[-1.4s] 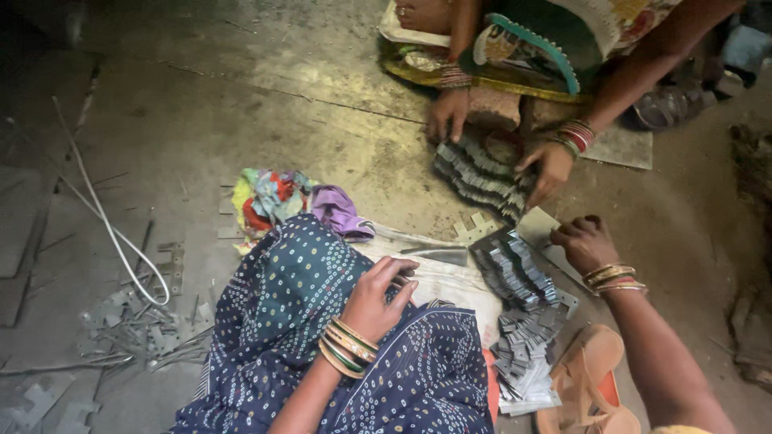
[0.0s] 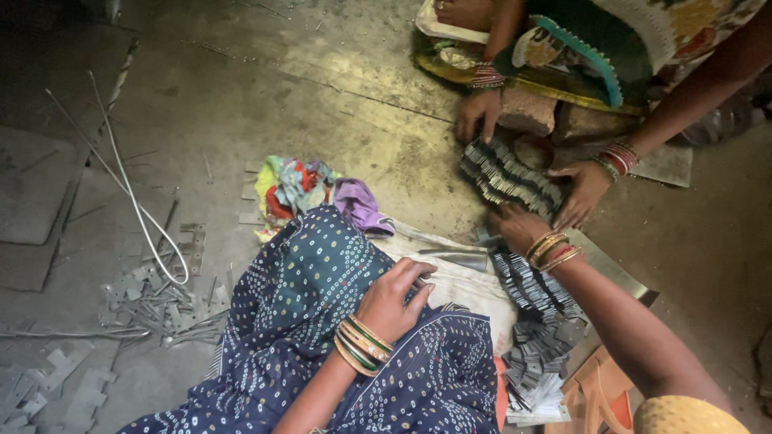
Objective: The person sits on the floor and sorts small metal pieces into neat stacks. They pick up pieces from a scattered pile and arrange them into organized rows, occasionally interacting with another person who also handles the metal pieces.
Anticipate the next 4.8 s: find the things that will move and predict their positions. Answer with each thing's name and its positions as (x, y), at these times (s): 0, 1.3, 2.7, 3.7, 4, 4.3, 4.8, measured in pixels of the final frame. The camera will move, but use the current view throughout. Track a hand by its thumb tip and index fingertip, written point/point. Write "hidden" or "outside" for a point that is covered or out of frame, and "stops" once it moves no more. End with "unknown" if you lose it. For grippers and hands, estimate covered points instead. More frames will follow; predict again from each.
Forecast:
left hand: (430, 288)/(433, 271) (429, 291)/(431, 275) (433, 292)/(433, 277) (438, 294)/(438, 278) (500, 286)/(495, 260) (511, 279)/(506, 247) (504, 269)/(501, 234)
right hand: (504, 229)/(491, 213) (462, 233)/(472, 198) (567, 217)/(575, 206) (553, 252)/(552, 234) (537, 262)/(540, 236) (532, 270)/(539, 244) (537, 274)/(536, 251)

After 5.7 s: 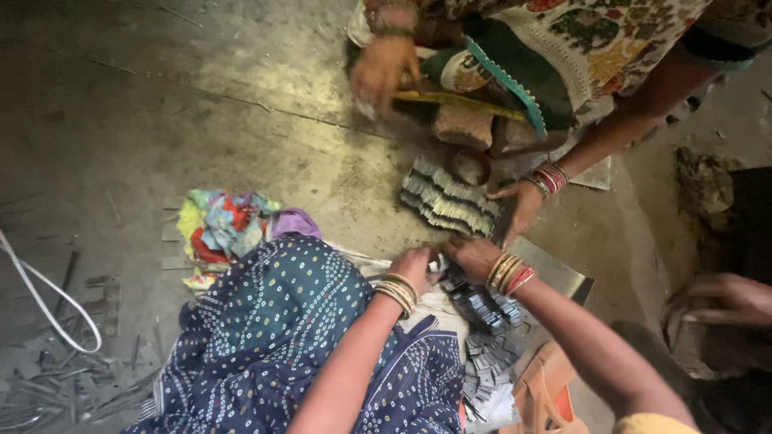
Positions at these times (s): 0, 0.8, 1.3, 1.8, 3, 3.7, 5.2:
bent flat metal sheet: (549, 270) (530, 265) (529, 270) (568, 296) stops
loose E-shaped metal plate: (438, 265) (459, 265) (457, 266) (445, 262) hidden hidden hidden
left hand: (438, 275)/(432, 251) (429, 290)/(431, 253) (430, 289)/(431, 255) (428, 292)/(427, 261) (423, 283)/(421, 254) (423, 283)/(422, 257) (422, 290)/(425, 261)
right hand: (462, 265)/(443, 243) (541, 257)/(527, 238) (511, 233)/(506, 218) (474, 263)/(455, 248) (524, 238)/(517, 219) (557, 248)/(551, 239) (521, 238)/(516, 200)

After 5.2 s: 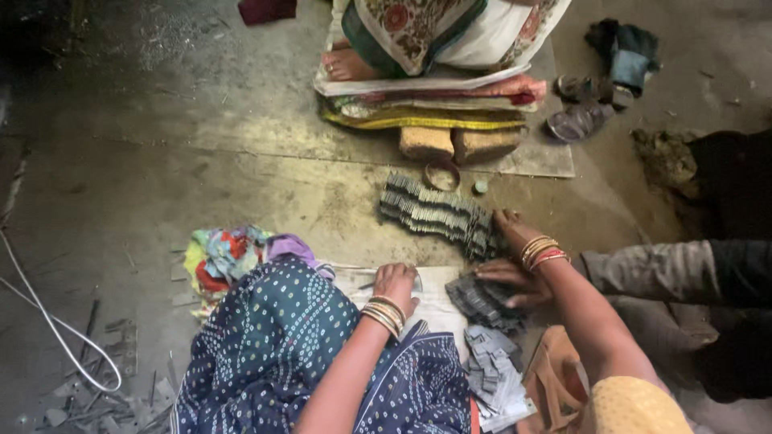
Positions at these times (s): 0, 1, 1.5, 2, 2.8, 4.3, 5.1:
left hand: (417, 299)/(415, 271) (419, 312)/(420, 281) (418, 311)/(419, 279) (418, 311)/(416, 279) (417, 311)/(416, 282) (427, 317)/(419, 261) (427, 319)/(418, 265)
right hand: (500, 234)/(489, 201) (445, 323)/(450, 304) (511, 329)/(525, 315) (487, 335)/(498, 315) (512, 335)/(531, 312) (466, 329)/(469, 329) (489, 289)/(463, 268)

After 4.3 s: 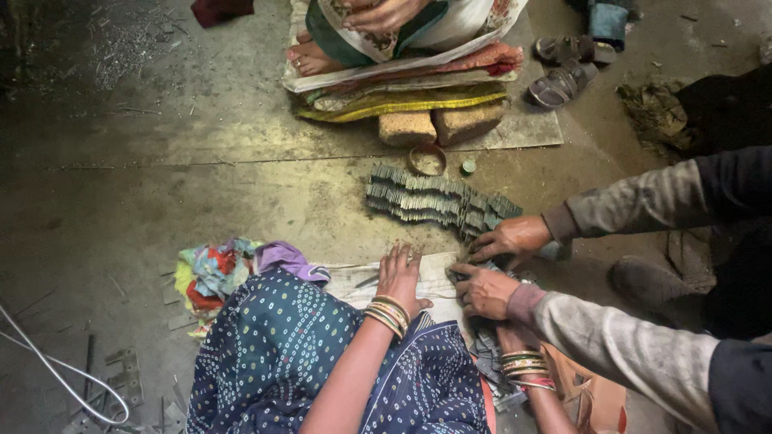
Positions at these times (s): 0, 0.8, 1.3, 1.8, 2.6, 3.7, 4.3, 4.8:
left hand: (430, 305)/(415, 249) (431, 307)/(415, 253) (430, 309)/(415, 256) (432, 308)/(416, 255) (431, 309)/(417, 255) (435, 313)/(423, 261) (437, 314)/(426, 263) (431, 312)/(419, 263)
right hand: (471, 311)/(475, 311) (489, 269)/(460, 251) (467, 293)/(458, 290) (458, 304)/(462, 300) (467, 299)/(467, 297) (494, 276)/(550, 286) (505, 273)/(524, 260) (528, 257)/(501, 250)

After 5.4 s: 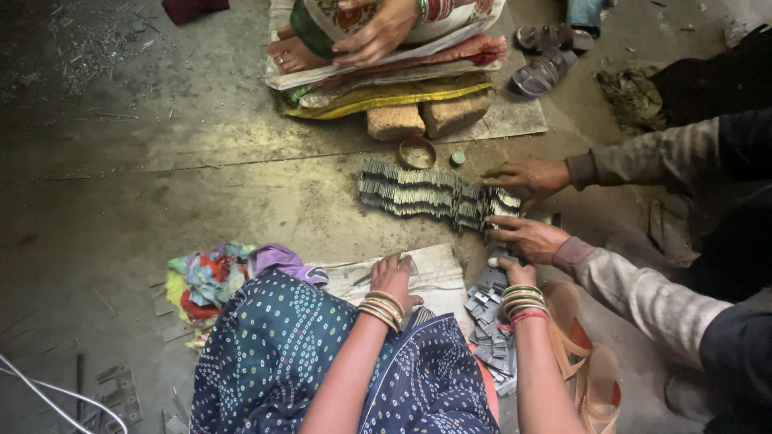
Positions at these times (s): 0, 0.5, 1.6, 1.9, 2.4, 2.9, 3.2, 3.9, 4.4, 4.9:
right hand: (519, 246)/(508, 238) (525, 244)/(504, 226) (512, 190)/(529, 192) (500, 173)/(509, 182) (527, 170)/(518, 189) (533, 187)/(535, 186) (531, 184)/(538, 176) (510, 230)/(520, 206) (476, 333)/(498, 293) (480, 324)/(499, 297)

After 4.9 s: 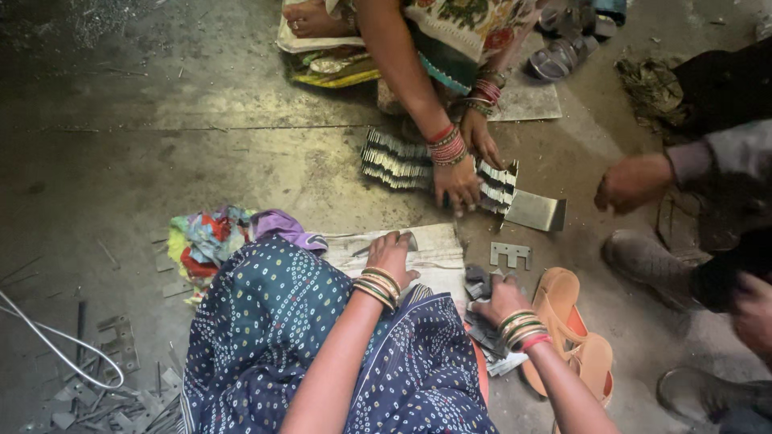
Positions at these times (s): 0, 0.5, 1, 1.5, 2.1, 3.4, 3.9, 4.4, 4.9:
handful of notched metal plates: (480, 285) (480, 286) (486, 282) (492, 261) (475, 264) (471, 270) (498, 236) (510, 238) (526, 191)
left hand: (416, 276)/(407, 233) (417, 277)/(407, 234) (419, 281)/(413, 235) (421, 286)/(419, 241) (472, 298)/(459, 249) (465, 300)/(457, 264) (425, 269)/(413, 250) (430, 273)/(419, 255) (431, 276)/(423, 256)
right hand: (476, 306)/(497, 281) (475, 311)/(496, 274) (486, 288)/(494, 272) (502, 248)/(493, 241) (476, 259)/(466, 256) (455, 260)/(451, 255) (485, 231)/(486, 220) (503, 229)/(499, 229) (512, 189)/(520, 193)

